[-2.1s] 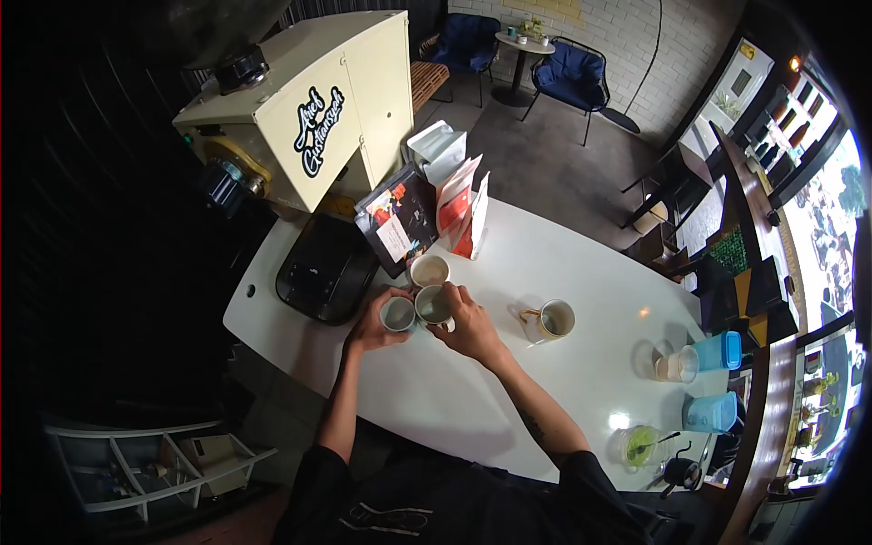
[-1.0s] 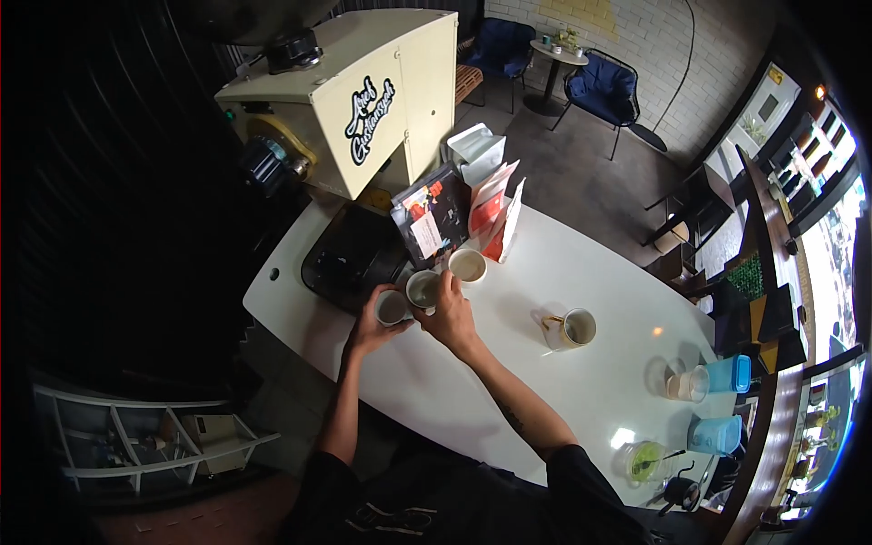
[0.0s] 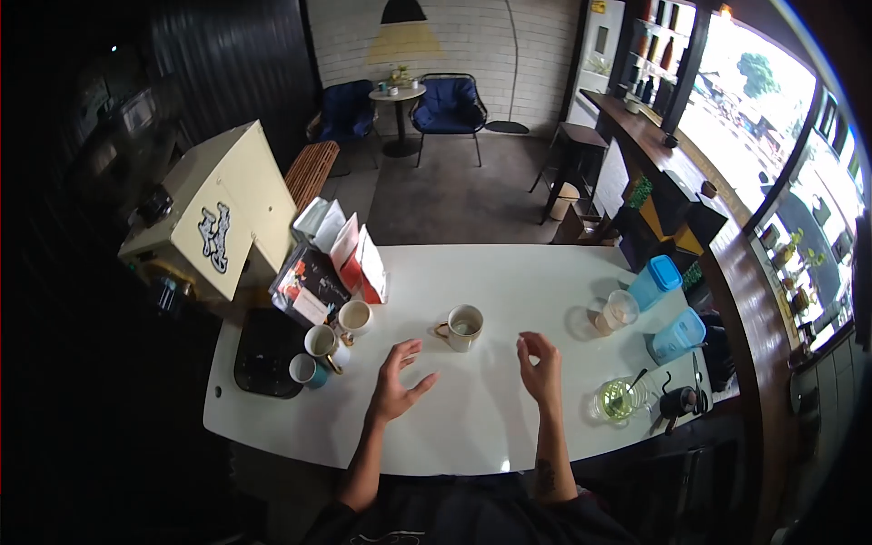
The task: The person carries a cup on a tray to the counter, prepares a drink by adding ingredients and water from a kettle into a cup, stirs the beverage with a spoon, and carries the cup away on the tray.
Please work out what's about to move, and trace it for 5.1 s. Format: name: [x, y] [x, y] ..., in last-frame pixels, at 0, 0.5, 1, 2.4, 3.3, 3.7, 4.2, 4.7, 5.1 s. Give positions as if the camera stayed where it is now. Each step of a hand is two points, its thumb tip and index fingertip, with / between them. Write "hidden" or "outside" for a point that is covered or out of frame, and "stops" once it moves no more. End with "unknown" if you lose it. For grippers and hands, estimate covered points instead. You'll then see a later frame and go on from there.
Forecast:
white mug with gold handle: [465, 326] [470, 325] [541, 368] [600, 396] stops
small metal teaspoon: [629, 387] [629, 387] [629, 387] [631, 392] [637, 398] [647, 391] [641, 401] [641, 391] [644, 390]
left hand: [435, 376]/[418, 346] [488, 339]/[470, 301] [558, 382]/[547, 347] [607, 410]/[611, 378] stops
right hand: [520, 340]/[522, 335] [657, 414]/[657, 412] [655, 398]/[664, 387] [638, 379]/[640, 374] [649, 391]/[653, 388] stops

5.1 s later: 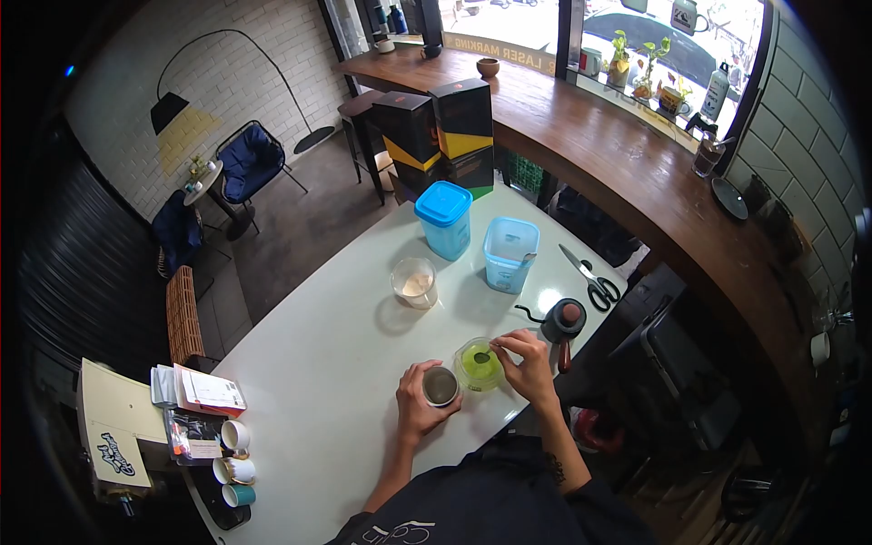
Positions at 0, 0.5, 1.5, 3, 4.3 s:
white mug with gold handle: [440, 386] [440, 386] [440, 385] [439, 382] [434, 352]
left hand: [460, 396]/[438, 364] [460, 395]/[439, 365] [460, 396]/[438, 364] [461, 392]/[439, 359] [453, 363]/[430, 329]
right hand: [494, 350]/[493, 344] [496, 350]/[496, 345] [497, 351]/[495, 344] [501, 349]/[501, 344] [532, 265]/[539, 247]

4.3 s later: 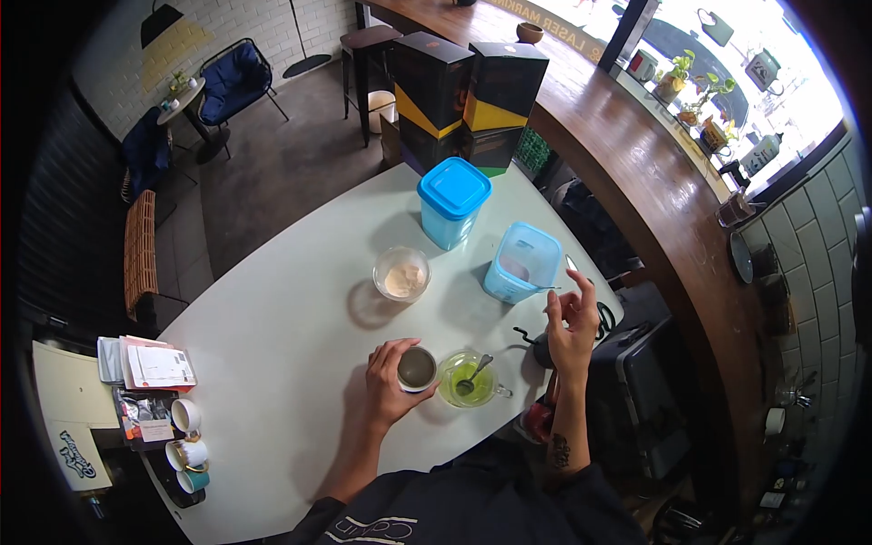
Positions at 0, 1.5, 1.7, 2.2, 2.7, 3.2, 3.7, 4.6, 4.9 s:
long metal spoon: [542, 286] [549, 273] [556, 280] [561, 300] [565, 300] [467, 324] [457, 318] [445, 309] [445, 309]
clear plastic cup of beige powder: [402, 275] [402, 275] [402, 275] [403, 273] [412, 284] [417, 289] stops
left hand: [436, 382]/[417, 342] [439, 381]/[416, 316] [418, 358]/[397, 300] [423, 296]/[390, 241] [433, 312]/[406, 255] [437, 321]/[415, 263] stops
right hand: [551, 295]/[563, 276] [571, 293]/[568, 279] [584, 303]/[581, 294] [592, 329]/[590, 318] [611, 326]/[607, 319] [497, 338]/[498, 330] [472, 332]/[475, 327] [452, 323]/[454, 315] [456, 324]/[455, 316]

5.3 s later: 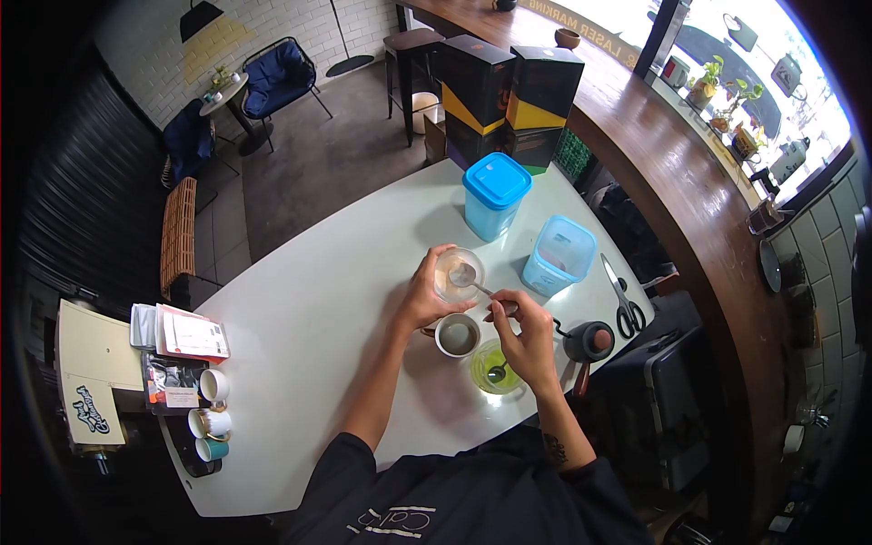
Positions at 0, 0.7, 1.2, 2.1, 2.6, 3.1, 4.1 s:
long metal spoon: [485, 289] [485, 287] [484, 287] [489, 290] [486, 293] [485, 294] [521, 318]
clear plastic cup of beige powder: [458, 275] [457, 275] [457, 274] [456, 273] [456, 273] [456, 273] [444, 260]
right hand: [494, 304]/[493, 298] [497, 300]/[495, 293] [498, 301]/[495, 295] [512, 302]/[507, 295] [511, 306]/[503, 299] [510, 306]/[503, 300] [583, 336]/[569, 328]

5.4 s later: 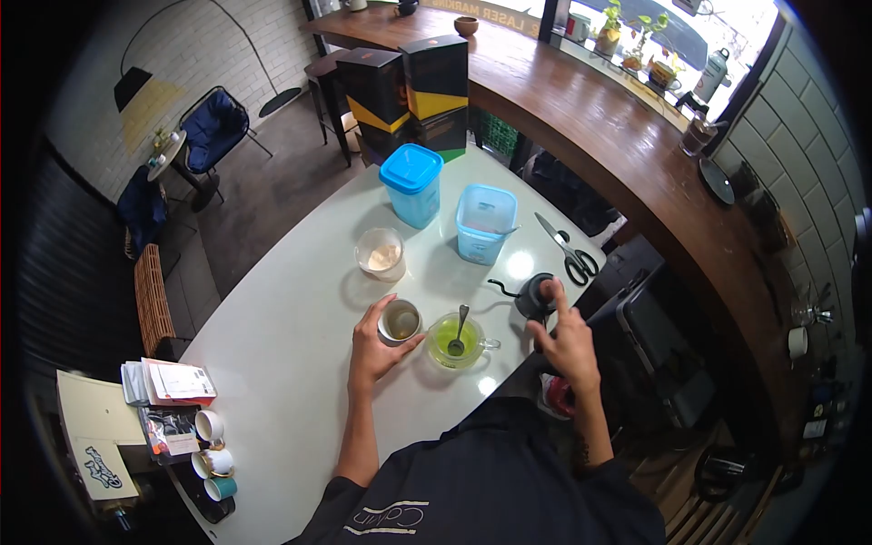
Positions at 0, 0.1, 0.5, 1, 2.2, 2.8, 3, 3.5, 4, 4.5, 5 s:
white mug with gold handle: [399, 322] [397, 325] [389, 362] [392, 405] [391, 430] stops
black gooseneck kettle: [538, 297] [541, 297] [540, 297] [562, 340] [465, 426] [465, 437] stops
left hand: [423, 337]/[396, 295] [420, 341]/[393, 301] [413, 376]/[382, 338] [410, 425]/[394, 383] [405, 451]/[390, 412] stops
right hand: [532, 326]/[560, 275] [525, 341]/[555, 286] [538, 331]/[558, 280] [565, 379]/[593, 327] [476, 464]/[470, 431] [474, 472]/[470, 446] stops

